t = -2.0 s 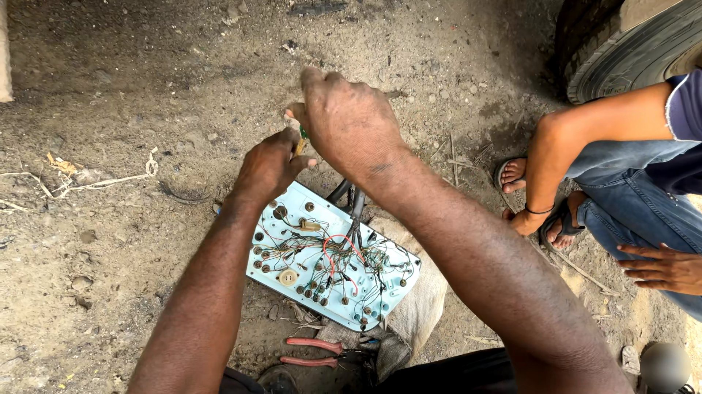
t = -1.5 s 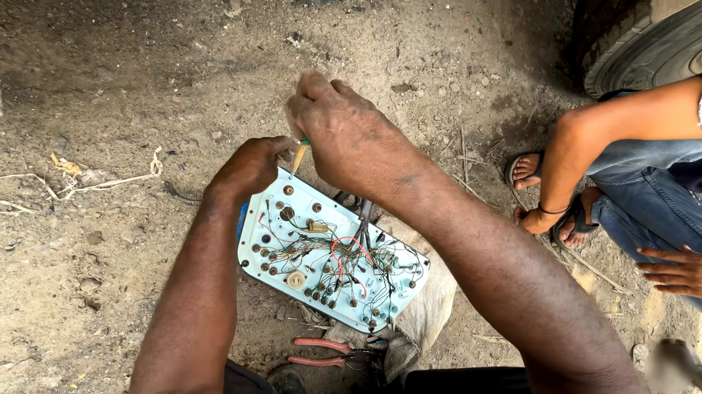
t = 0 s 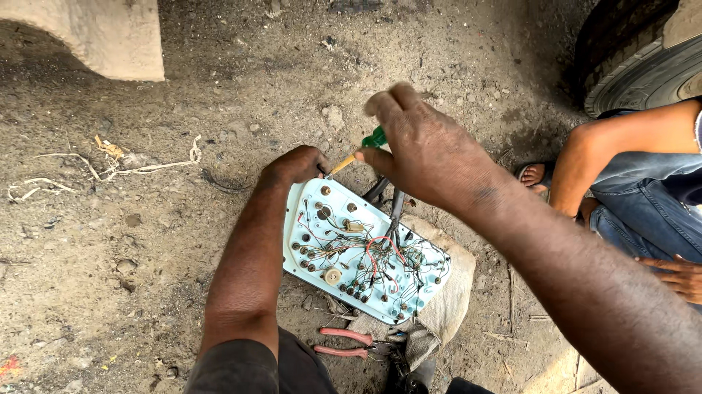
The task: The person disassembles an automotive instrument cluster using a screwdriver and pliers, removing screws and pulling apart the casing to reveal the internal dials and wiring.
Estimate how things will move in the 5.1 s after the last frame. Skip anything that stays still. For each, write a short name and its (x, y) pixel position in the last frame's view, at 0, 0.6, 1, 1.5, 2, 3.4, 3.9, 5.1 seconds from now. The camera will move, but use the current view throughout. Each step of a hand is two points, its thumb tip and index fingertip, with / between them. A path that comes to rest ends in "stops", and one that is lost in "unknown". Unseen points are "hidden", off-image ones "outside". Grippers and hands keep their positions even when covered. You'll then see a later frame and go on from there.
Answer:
green-handled screwdriver with yellow shaft: (364, 149) (359, 158) (368, 153) (350, 155) (332, 153) (336, 141) (331, 134) (332, 127)
light blue instrument cluster with wiring: (362, 252) (364, 251) (356, 252) (362, 246) (365, 244) (367, 235) (364, 237) (359, 241)
left hand: (320, 176)/(329, 175) (320, 175)/(328, 177) (317, 167)/(321, 171) (297, 168)/(299, 159) (311, 170)/(312, 160) (302, 158)/(303, 157) (306, 155)/(314, 143) (328, 150)/(327, 137)
right hand: (375, 146)/(382, 128) (358, 156)/(375, 125) (386, 143)/(394, 135) (365, 145)/(373, 131) (337, 144)/(349, 126) (353, 137)/(350, 125) (334, 119)/(340, 97) (344, 115)/(347, 93)

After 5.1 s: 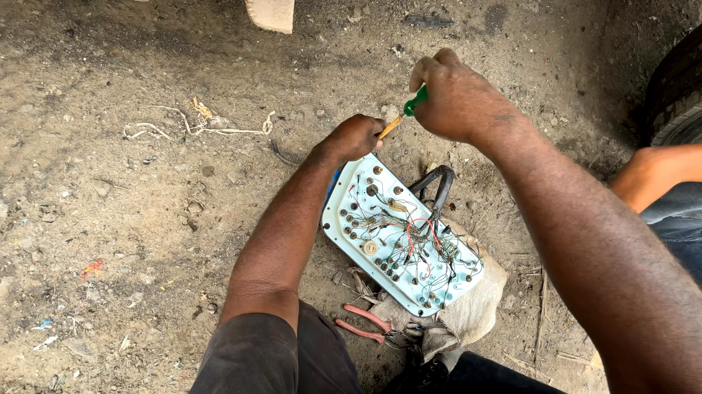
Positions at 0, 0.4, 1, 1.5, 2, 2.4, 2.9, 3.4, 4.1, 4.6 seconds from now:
green-handled screwdriver with yellow shaft: (403, 115) (397, 118) (400, 116) (393, 115) (397, 111) (389, 113) (392, 114) (402, 118) (406, 123) (410, 159)
left hand: (386, 145)/(387, 134) (388, 146)/(391, 133) (385, 145)/(378, 131) (389, 141)/(388, 118) (389, 136)/(390, 124) (385, 138)/(383, 126) (381, 145)/(377, 129) (356, 163)/(364, 154) (350, 154)/(346, 151) (344, 181)/(349, 174)
right hand: (417, 105)/(423, 87) (401, 106)/(408, 94) (415, 100)/(415, 81) (418, 101)/(408, 84) (416, 96)/(410, 78) (427, 101)/(405, 94) (417, 99)/(405, 83) (418, 107)/(411, 98) (427, 110)/(421, 109) (429, 147)/(428, 142)

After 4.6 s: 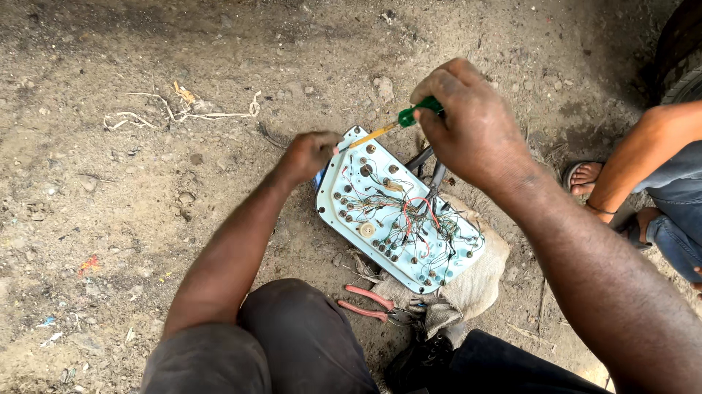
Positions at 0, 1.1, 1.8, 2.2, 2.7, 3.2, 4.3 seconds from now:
green-handled screwdriver with yellow shaft: (398, 123) (354, 152) (363, 162) hidden hidden hidden (346, 150)
light blue instrument cluster with wiring: (395, 212) (402, 217) (404, 218) (407, 221) (409, 215) (395, 216) (393, 216)
left hand: (337, 148)/(342, 140) (340, 161)/(342, 149) (341, 164)/(346, 154) (346, 171)/(346, 178) (342, 164)/(344, 158) (335, 163)/(337, 163) (343, 148)/(332, 144)
right hand: (418, 108)/(418, 102) (355, 136)/(352, 119) (365, 113)/(361, 138) (331, 147)/(348, 158) (382, 162)/(366, 162) (359, 158)/(349, 149) (356, 144)/(347, 120)

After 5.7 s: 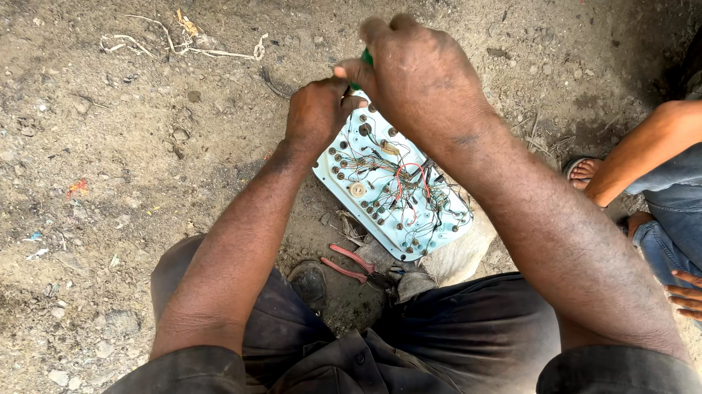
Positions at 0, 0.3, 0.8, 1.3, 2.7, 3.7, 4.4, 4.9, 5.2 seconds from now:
green-handled screwdriver with yellow shaft: (355, 83) (363, 73) (358, 100) (390, 103) (341, 126) (319, 146) (333, 137) hidden hidden
left hand: (362, 102)/(349, 93) (358, 101)/(351, 91) (329, 123)/(336, 112) (311, 105)/(310, 106) (315, 142)/(319, 135) (313, 137)/(313, 137) (323, 132)/(329, 104) (339, 131)/(334, 130) (331, 131)/(325, 127)
right hand: (360, 82)/(362, 52) (376, 75)/(373, 52) (374, 93)/(375, 73) (421, 102)/(412, 102) (361, 121)/(358, 116) (347, 147)/(356, 137) (363, 127)/(342, 114) (334, 125)/(367, 104) (337, 127)/(325, 93)

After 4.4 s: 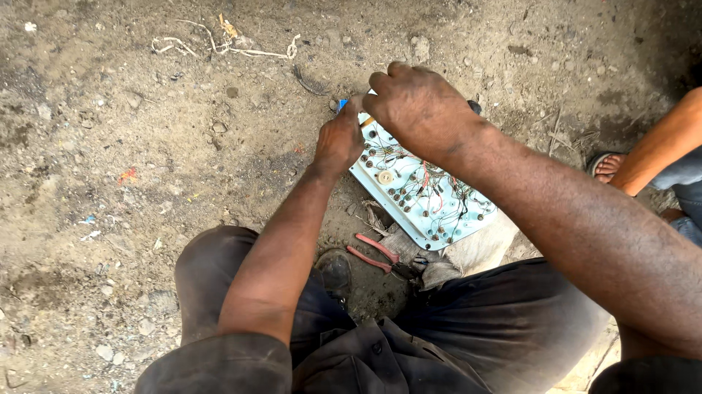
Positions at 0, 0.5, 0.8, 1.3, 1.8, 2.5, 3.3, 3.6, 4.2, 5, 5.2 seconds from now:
green-handled screwdriver with yellow shaft: (367, 121) hidden hidden hidden hidden hidden (372, 116) (378, 112) (379, 118) (396, 115) (408, 121)
light blue instrument cluster with wiring: (417, 173) (438, 165) (445, 166) (453, 160) (458, 161) (452, 163) (427, 164) stops
left hand: (352, 126)/(359, 99) (369, 123)/(363, 123) (361, 124)/(355, 121) (364, 116)/(359, 120) (365, 114)/(361, 114) (373, 118)/(367, 113) (344, 143)/(347, 133) (346, 144)/(349, 134) (347, 144)/(349, 136) (343, 139)/(345, 139) (342, 136)/(337, 138)
right hand: (396, 112)/(377, 100) (370, 109)/(400, 90) (373, 111)/(364, 78) (371, 115)/(365, 84) (376, 104)/(386, 74) (380, 111)/(378, 81) (383, 115)/(380, 89) (401, 109)/(381, 87) (395, 100)/(373, 84) (407, 111)/(404, 91) (422, 120)/(422, 95)

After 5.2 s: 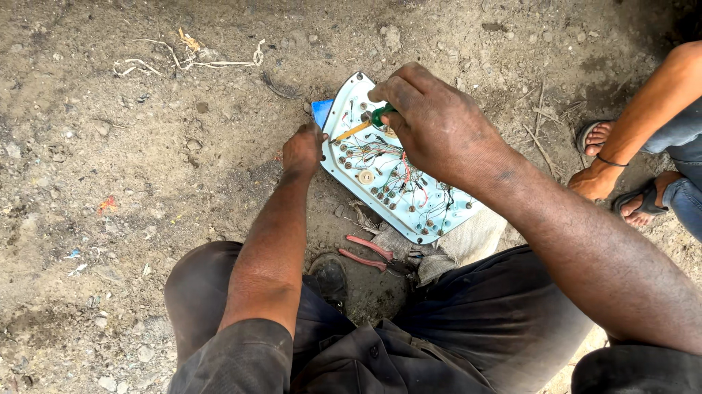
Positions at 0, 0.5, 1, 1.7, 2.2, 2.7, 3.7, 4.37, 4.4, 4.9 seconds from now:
green-handled screwdriver with yellow shaft: (371, 121) (370, 145) (369, 156) (370, 158) (372, 156) (375, 156) (374, 155) (363, 165) (364, 165) hidden
light blue instrument cluster with wiring: (397, 162) (396, 167) (390, 169) (386, 169) (391, 169) (393, 171) (395, 168) (412, 161) (412, 161) (428, 165)
left hand: (323, 136)/(318, 138) (303, 138)/(306, 144) (335, 167)/(339, 170) (339, 170)/(343, 170) (341, 171)/(344, 173) stops
right hand: (385, 118)/(382, 92) (384, 145)/(378, 121) (388, 153)/(379, 140) (390, 158)/(379, 144) (387, 159)/(383, 141) (393, 154)/(384, 140) (393, 151)/(382, 139) (385, 158)/(368, 146) (384, 159)/(368, 146) (380, 171)/(369, 157)

